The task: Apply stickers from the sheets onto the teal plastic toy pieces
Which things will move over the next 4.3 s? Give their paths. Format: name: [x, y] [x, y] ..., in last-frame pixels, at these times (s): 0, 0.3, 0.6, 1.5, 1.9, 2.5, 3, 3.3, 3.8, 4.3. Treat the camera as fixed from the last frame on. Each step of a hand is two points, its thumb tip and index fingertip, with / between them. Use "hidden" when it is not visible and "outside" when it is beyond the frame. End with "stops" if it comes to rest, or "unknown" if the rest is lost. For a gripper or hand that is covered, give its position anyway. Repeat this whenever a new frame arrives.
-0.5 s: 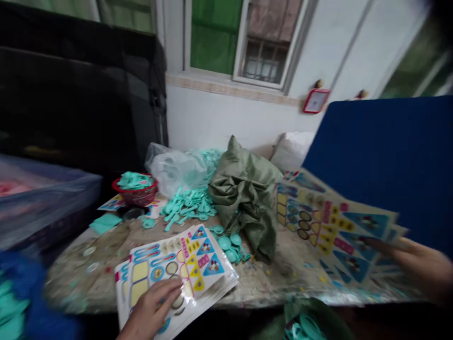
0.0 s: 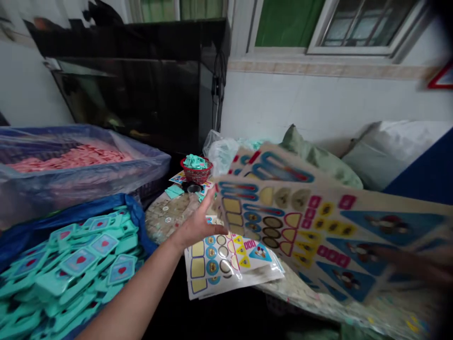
large stack of sticker sheets: [230, 263] [230, 263] [230, 263] [230, 263] [230, 263] [230, 263] [223, 246] [222, 245] [220, 244] [217, 241]
small bunch of sticker sheets: hidden [240, 219] [218, 216] [228, 228] [224, 215] [225, 240] hidden hidden hidden hidden
left hand: [227, 230]/[220, 194] [199, 217]/[200, 204] [189, 221]/[188, 212] [192, 231]/[193, 220] [198, 225]/[195, 217] [204, 235]/[198, 221] [224, 232]/[228, 233] [218, 232]/[223, 232] [222, 237]/[227, 238] [220, 235]/[223, 237]

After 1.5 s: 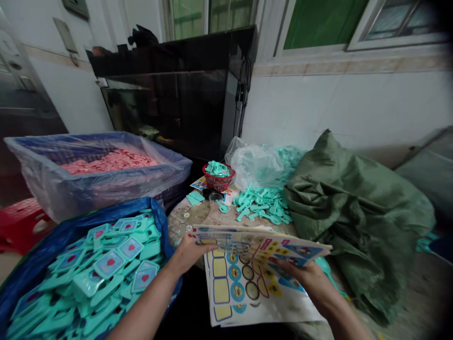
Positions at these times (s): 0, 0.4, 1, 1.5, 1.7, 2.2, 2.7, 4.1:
large stack of sticker sheets: [253, 291] [253, 291] [253, 291] [256, 272] [253, 270] [250, 267] [247, 265] [245, 265]
small bunch of sticker sheets: [258, 247] [253, 231] [252, 261] hidden hidden hidden hidden hidden
left hand: [218, 246]/[218, 233] [224, 240]/[220, 230] [228, 250]/[222, 233] [253, 252]/[256, 253] [246, 251]/[250, 250] [250, 257]/[255, 258] [247, 255]/[250, 256] [247, 256]/[249, 257]
right hand: [277, 261]/[272, 252] [282, 249]/[278, 247] [283, 257]/[276, 247] [243, 280]/[249, 257] [251, 271]/[256, 254] [255, 266]/[251, 258] [301, 261]/[294, 258] [293, 263]/[296, 253]

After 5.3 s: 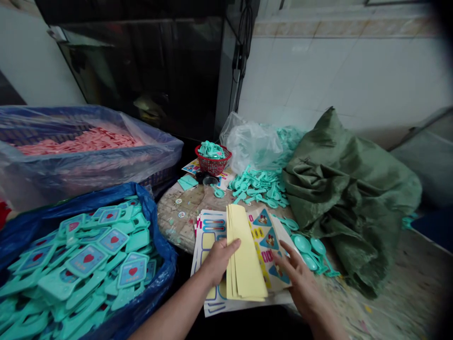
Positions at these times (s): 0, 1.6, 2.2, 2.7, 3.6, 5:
left hand: [243, 241]/[246, 244] [241, 238]/[246, 242] [241, 239]/[246, 240] [240, 241]/[247, 243] [243, 243]/[245, 249] [267, 276]/[271, 263]

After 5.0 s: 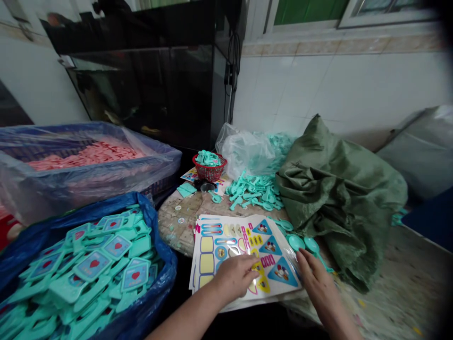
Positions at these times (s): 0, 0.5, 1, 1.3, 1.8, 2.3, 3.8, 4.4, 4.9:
large stack of sticker sheets: [244, 257] [247, 260] [248, 259] [245, 261] [248, 258] [270, 219] [267, 231] [290, 277] [258, 294]
right hand: [296, 254]/[294, 249] [285, 250]/[288, 263] [281, 247]/[285, 259] [277, 251]/[276, 257] [279, 256]/[275, 250] [303, 247]/[296, 237] [282, 248]/[280, 239] [324, 292]/[309, 285] [280, 312]/[266, 305]

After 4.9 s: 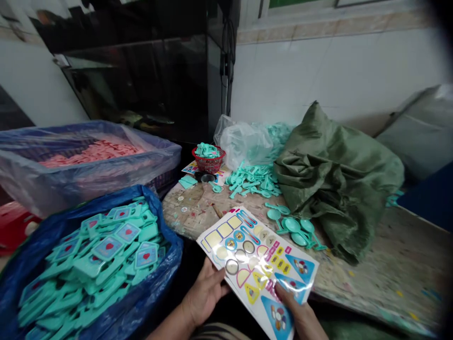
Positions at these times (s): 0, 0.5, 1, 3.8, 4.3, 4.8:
large stack of sticker sheets: [256, 266] [248, 267] [241, 265] [230, 244] [219, 216] [270, 273]
left hand: [227, 268]/[226, 248] [225, 264]/[226, 256] [222, 260]/[223, 252] [213, 238]/[212, 229] [208, 218]/[206, 208] [250, 262]/[251, 254]
right hand: [276, 279]/[264, 277] [280, 286]/[274, 280] [299, 277]/[306, 271] unknown

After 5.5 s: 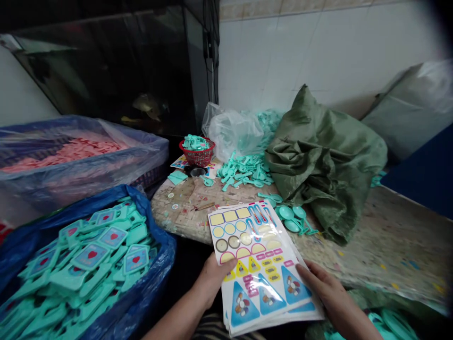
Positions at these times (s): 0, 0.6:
large stack of sticker sheets: [258, 263] [256, 252]
left hand: [240, 259]/[237, 249] [231, 247]/[236, 238]
right hand: [294, 264]/[288, 262] [287, 250]/[283, 247]

